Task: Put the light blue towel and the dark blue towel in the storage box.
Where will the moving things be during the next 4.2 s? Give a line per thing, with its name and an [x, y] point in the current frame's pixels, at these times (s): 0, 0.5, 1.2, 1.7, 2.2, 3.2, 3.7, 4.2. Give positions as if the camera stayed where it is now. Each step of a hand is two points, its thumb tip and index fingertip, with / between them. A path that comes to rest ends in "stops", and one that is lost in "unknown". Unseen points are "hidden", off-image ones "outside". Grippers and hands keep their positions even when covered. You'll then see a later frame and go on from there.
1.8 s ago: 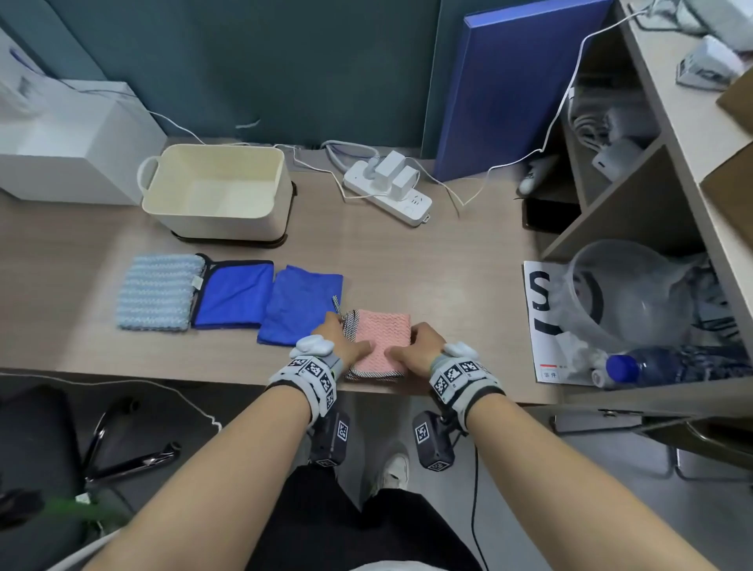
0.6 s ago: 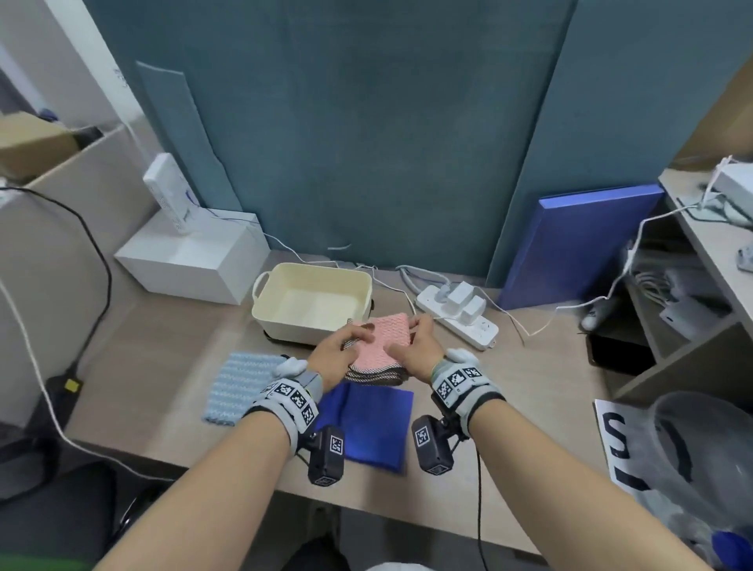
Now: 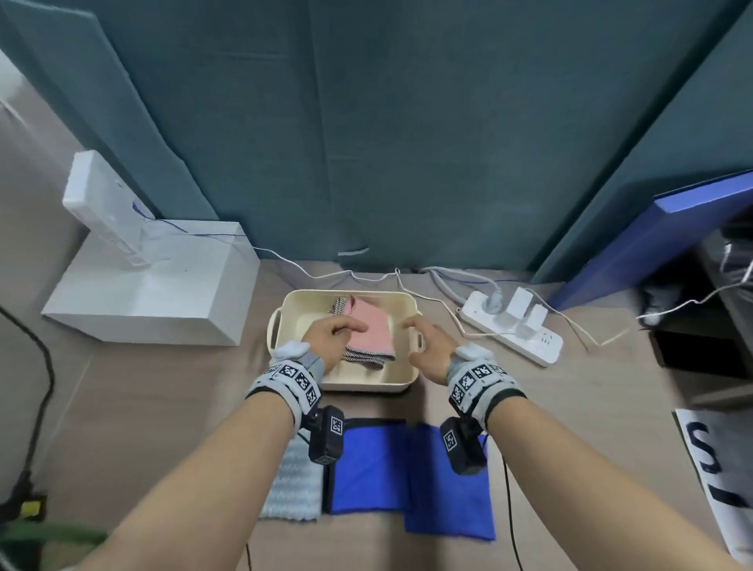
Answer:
pink towel with checkered underlayer: [368, 332] [379, 344] [386, 355] [388, 349] stops
plain dark blue towel: [448, 486] [448, 486] [448, 486] [448, 486] [467, 493] [369, 454] [372, 456] [380, 464]
dark blue towel with black trim: [367, 467] [367, 467] [367, 467] [367, 467] [367, 467] [367, 467] [367, 467] [371, 520]
left hand: [344, 332]/[364, 329] [358, 359]/[366, 358] [370, 365]/[373, 356] [371, 393]/[379, 383] [467, 508]/[442, 436] [352, 448]/[331, 436] [356, 460]/[320, 437] [379, 476]/[343, 454]
right hand: [413, 356]/[402, 328] [413, 353]/[399, 321] [411, 353]/[404, 315] [432, 418]/[447, 405] [488, 495]/[489, 490] [388, 450]/[393, 411] [383, 457]/[407, 444] [405, 464]/[405, 452]

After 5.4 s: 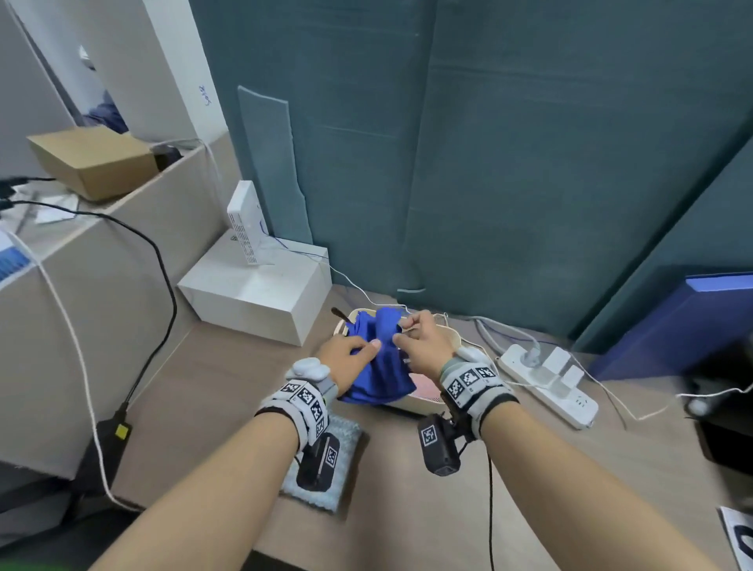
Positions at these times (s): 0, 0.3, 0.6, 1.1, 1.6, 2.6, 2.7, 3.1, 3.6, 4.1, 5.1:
plain dark blue towel: [381, 356] [370, 339] [387, 339] [387, 352] [382, 351] [377, 353] [378, 351] [379, 363] [362, 358] [362, 358] hidden
dark blue towel with black trim: [356, 334] [353, 316] [371, 320] [371, 331] [357, 334] [350, 343] hidden hidden hidden hidden hidden
light blue zigzag towel: [327, 464] [327, 464] [327, 464] [327, 464] [327, 464] [327, 464] [327, 464] [327, 464] [327, 464] [322, 455] [377, 363]
left hand: [380, 344]/[366, 365] [377, 347]/[369, 345] [377, 355]/[372, 351] [376, 361]/[382, 349] [358, 368]/[361, 364] [364, 380]/[355, 388] [360, 370]/[362, 364] [360, 363]/[361, 343] [330, 378]/[333, 357] [316, 454]/[280, 444] [356, 360]/[341, 332]
right hand: [397, 343]/[405, 329] [389, 334]/[395, 324] [404, 373]/[396, 375] [406, 381]/[397, 358] [406, 386]/[391, 375] [384, 384]/[392, 394] [393, 371]/[388, 368] [395, 384]/[394, 361] [366, 369]/[365, 373] [331, 458]/[357, 438] [394, 363]/[404, 342]

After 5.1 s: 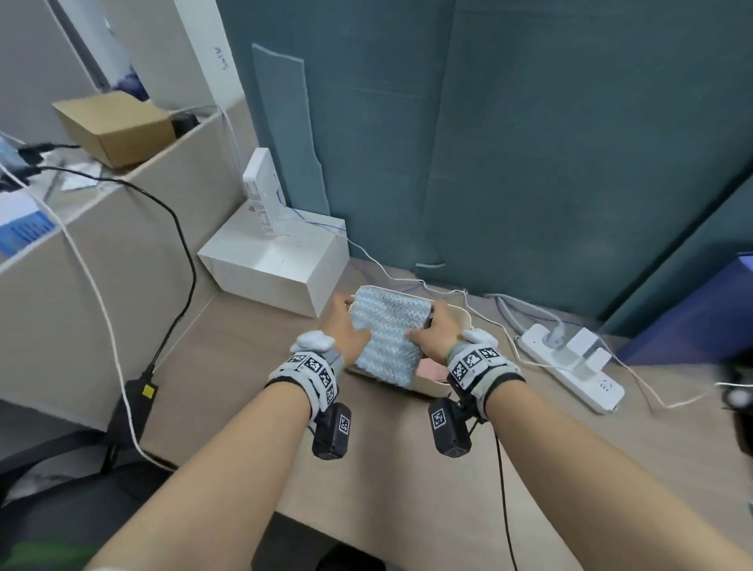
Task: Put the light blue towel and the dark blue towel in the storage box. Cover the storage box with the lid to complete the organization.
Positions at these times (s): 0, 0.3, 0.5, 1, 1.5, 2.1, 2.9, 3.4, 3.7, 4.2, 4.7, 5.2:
light blue zigzag towel: [388, 333] [391, 327] [387, 332] [387, 332] [390, 330] [426, 458] stops
cream storage box: [413, 350] [413, 350] [413, 350] [413, 350] [413, 350] [400, 339] [440, 357] [462, 460] [454, 458] [455, 474] stops
dark brown box lid: [403, 362] [403, 362] [403, 362] [403, 362] [403, 362] [403, 362] [403, 362] [403, 362] [403, 362] [403, 362] [403, 351] [440, 325]
left hand: [369, 330]/[355, 302] [361, 325]/[381, 311] [365, 335]/[372, 321] [366, 341]/[374, 324] [390, 340]/[386, 322] [346, 303]/[339, 298] [373, 338]/[376, 322] [401, 439]/[389, 428] [393, 429]/[381, 426] [353, 342]/[347, 331] [364, 336]/[351, 340] [375, 294]/[382, 325]
right hand: [407, 335]/[419, 315] [408, 343]/[417, 311] [410, 347]/[404, 335] [407, 338]/[400, 337] [411, 344]/[398, 341] [456, 319]/[456, 308] [522, 361]/[519, 340] [555, 486]/[545, 443] [538, 473]/[540, 433] [452, 344]/[467, 338] [438, 360]/[453, 367] [518, 316]/[503, 332]

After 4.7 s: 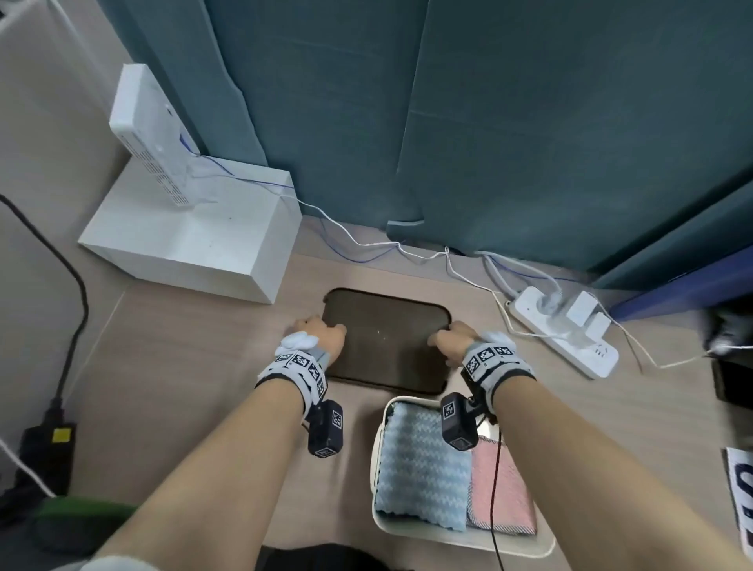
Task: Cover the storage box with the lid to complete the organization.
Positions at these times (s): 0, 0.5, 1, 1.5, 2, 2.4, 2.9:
dark brown box lid: [385, 341] [429, 313] [474, 430] [472, 481] [466, 477] [467, 484] [456, 448]
left hand: [335, 327]/[318, 330] [344, 281]/[356, 313] [390, 424]/[382, 426] [383, 482]/[385, 466] [380, 500]/[384, 473] [368, 520]/[367, 473] [373, 431]/[363, 444]
right hand: [425, 344]/[438, 342] [520, 294]/[504, 315] [554, 451]/[567, 451] [575, 519]/[569, 501] [570, 510]/[573, 488] [559, 515]/[566, 488] [549, 431]/[547, 444]

